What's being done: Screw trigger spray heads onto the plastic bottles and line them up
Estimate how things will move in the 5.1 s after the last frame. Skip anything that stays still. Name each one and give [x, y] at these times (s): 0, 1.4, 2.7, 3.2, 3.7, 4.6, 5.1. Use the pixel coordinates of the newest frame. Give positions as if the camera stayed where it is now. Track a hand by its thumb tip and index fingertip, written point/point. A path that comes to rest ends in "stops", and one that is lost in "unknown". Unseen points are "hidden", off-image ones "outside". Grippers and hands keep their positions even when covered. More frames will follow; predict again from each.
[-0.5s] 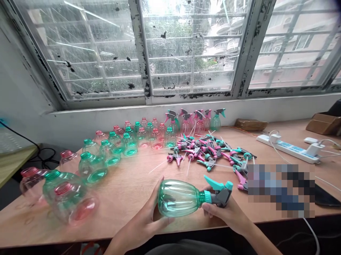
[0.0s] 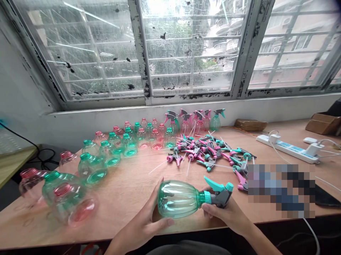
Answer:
left hand: [171, 218]/[161, 178] [170, 216]/[163, 179] [171, 217]/[165, 182] [169, 220]/[161, 179] [171, 219]/[166, 180] [170, 220]/[164, 180] [166, 213]/[164, 180]

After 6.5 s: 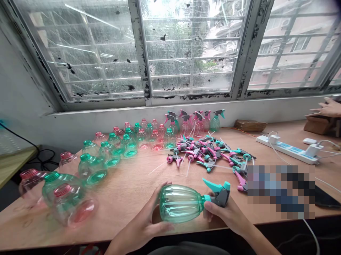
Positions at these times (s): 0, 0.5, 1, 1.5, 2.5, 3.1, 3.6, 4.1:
green spray bottle with teal and grey trigger head: [188, 203] [186, 200] [188, 203] [189, 203] [219, 114] [212, 123] [211, 126] [212, 126]
left hand: [172, 224]/[168, 183] [165, 212]/[163, 180] [170, 228]/[165, 185] [173, 224]/[175, 198] [173, 222]/[171, 185] [175, 223]/[177, 193] [176, 223]/[178, 194] [175, 225]/[180, 195]
right hand: [203, 202]/[206, 208] [199, 211]/[200, 204] [207, 201]/[214, 211] [206, 189]/[212, 204] [225, 113]/[226, 113] [213, 120]/[216, 118] [210, 121]/[212, 119] [210, 119]/[213, 116]

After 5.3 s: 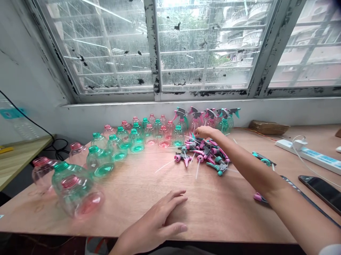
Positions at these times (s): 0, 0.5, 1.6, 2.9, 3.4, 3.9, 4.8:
clear green plastic bottle: [178, 137] [178, 137] [178, 137] [178, 137] [175, 135] [186, 129] [178, 197]
teal and grey trigger spray head: hidden hidden hidden hidden [200, 129] [232, 147] [313, 197]
left hand: [183, 230]/[189, 199] [184, 232]/[190, 201] [163, 156]/[166, 147] [170, 138]/[168, 132] [182, 130]/[180, 124] [193, 131]/[190, 123] [181, 201]/[186, 183]
right hand: [196, 137]/[195, 135] [196, 141]/[196, 140] [193, 143]/[192, 140] [198, 145]/[196, 143] [198, 134]/[197, 130] [242, 147]/[230, 142] [306, 205]/[265, 196]

